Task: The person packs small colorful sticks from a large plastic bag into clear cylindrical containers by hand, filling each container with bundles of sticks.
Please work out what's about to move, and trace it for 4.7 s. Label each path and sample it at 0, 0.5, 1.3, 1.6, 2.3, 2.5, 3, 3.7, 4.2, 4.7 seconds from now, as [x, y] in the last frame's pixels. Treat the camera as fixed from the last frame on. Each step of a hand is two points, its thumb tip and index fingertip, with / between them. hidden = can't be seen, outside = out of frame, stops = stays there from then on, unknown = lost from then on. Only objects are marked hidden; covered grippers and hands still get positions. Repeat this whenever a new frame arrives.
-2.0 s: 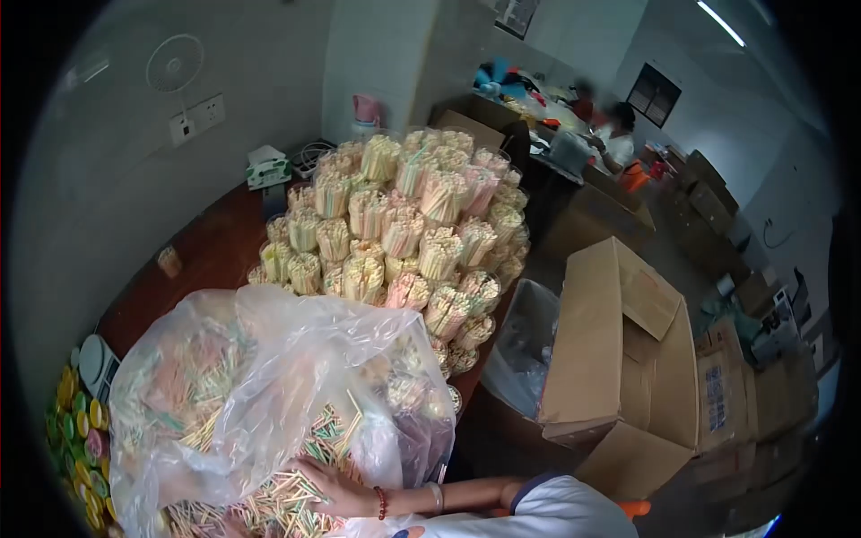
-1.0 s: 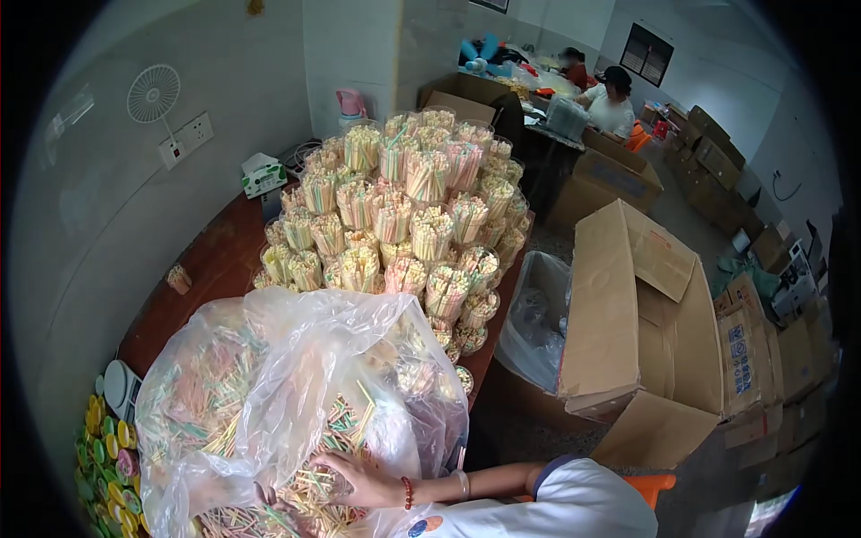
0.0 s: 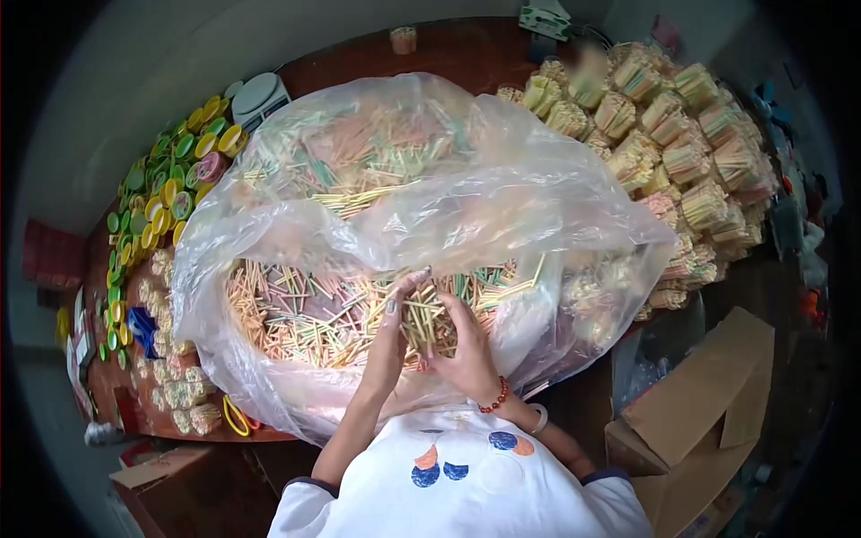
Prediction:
clear cylindrical container: [439, 331] [443, 334] [415, 317] [413, 329] [411, 326] [419, 332] [412, 324] [422, 313] [403, 319] [323, 335]
bundle of mostly yellow sticks: [424, 319] [439, 331] hidden hidden hidden hidden hidden hidden hidden hidden
left hand: [393, 302]/[417, 273] [420, 340]/[431, 305] [416, 320]/[417, 292] [418, 341]/[423, 319] [410, 336]/[409, 303] [411, 337]/[416, 316] [409, 327]/[401, 312] [412, 327]/[399, 284] [194, 228]/[186, 209] [239, 180]/[216, 152]
right hand: [418, 344]/[437, 293] [427, 345]/[434, 297] [442, 305]/[440, 292] [433, 296]/[430, 286] [424, 297]/[418, 279] [438, 334]/[441, 315] [449, 303]/[446, 298] [425, 328]/[428, 268] [393, 344]/[392, 288] [321, 359]/[307, 306]

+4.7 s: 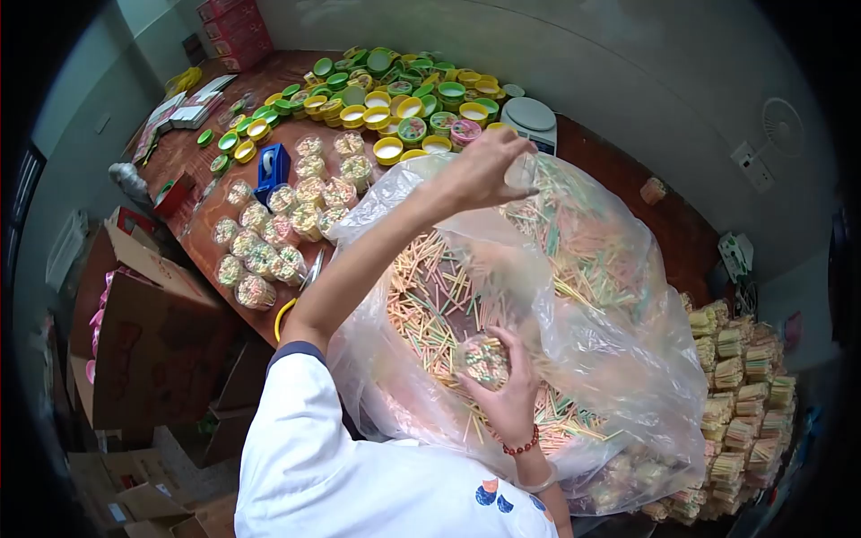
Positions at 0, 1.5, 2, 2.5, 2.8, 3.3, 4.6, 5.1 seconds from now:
clear cylindrical container: [480, 362] [321, 262] hidden hidden hidden hidden hidden hidden
clear cylindrical container: hidden [504, 379] [645, 392] [582, 468] [565, 495] [585, 506] [622, 492] [574, 422]
bundle of green and yellow sticks: hidden hidden hidden hidden hidden [584, 419] [576, 368] [598, 372]
left hand: [530, 195]/[531, 154] [465, 351]/[489, 317] [467, 389]/[534, 365] [532, 405]/[580, 401] [538, 474]/[546, 461] [570, 452]/[585, 440] [580, 407]/[583, 376] [608, 405]/[617, 367]
right hand: [458, 376]/[491, 332] [487, 398]/[503, 356] [624, 402]/[668, 361] [558, 481]/[596, 449] [539, 495]/[572, 478] [581, 509]/[588, 486] [608, 504]/[628, 473] [546, 417]/[597, 403]

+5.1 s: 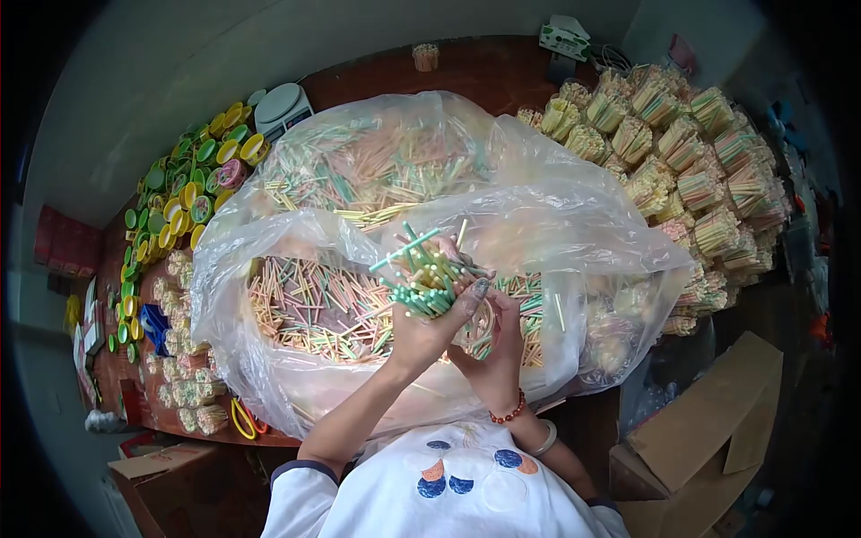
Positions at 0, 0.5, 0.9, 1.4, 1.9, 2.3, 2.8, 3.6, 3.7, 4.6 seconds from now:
clear cylindrical container: [476, 327] [480, 323] [480, 314] [514, 310] [518, 298] [497, 302] [455, 319] [449, 318] [453, 313] [457, 319]
bundle of green and yellow sticks: [428, 276] [454, 295] [470, 295] [509, 300] [510, 287] [497, 299] hidden hidden hidden hidden
small bundle of pastel sticks: hidden hidden hidden hidden [447, 312] [405, 314] [409, 306] [439, 317] hidden hidden
left hand: [472, 295]/[448, 253] [497, 314]/[473, 280] [475, 301]/[473, 262] [422, 343]/[427, 296] [448, 357]/[474, 319] [426, 322]/[433, 306] [433, 299]/[438, 289] [420, 328]/[423, 304] [400, 319]/[400, 294] [404, 337]/[403, 295]
right hand: [445, 343]/[482, 293] [446, 332]/[487, 288] [451, 328]/[487, 285] [495, 325]/[521, 280] [500, 329]/[517, 274] [482, 333]/[495, 276] [430, 337]/[453, 290] [431, 329]/[453, 286] [430, 328]/[457, 284] [436, 330]/[465, 291]

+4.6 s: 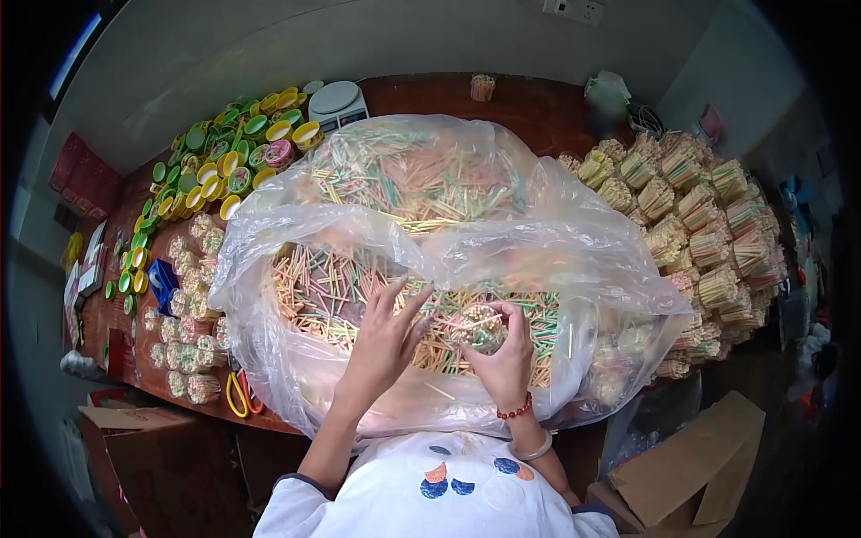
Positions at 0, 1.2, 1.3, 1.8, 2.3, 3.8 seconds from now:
clear cylindrical container: [483, 331] [479, 341] [476, 349] [219, 403] [210, 398] hidden
left hand: [434, 338]/[442, 299] [448, 347]/[464, 325] [461, 353]/[475, 318] [242, 408]/[207, 384] [220, 404]/[195, 397] [311, 441]/[296, 407]
right hand: [461, 339]/[496, 307] [461, 352]/[493, 317] [456, 355]/[489, 319] [434, 381]/[447, 318] [563, 304]/[582, 269] [646, 303]/[681, 263]

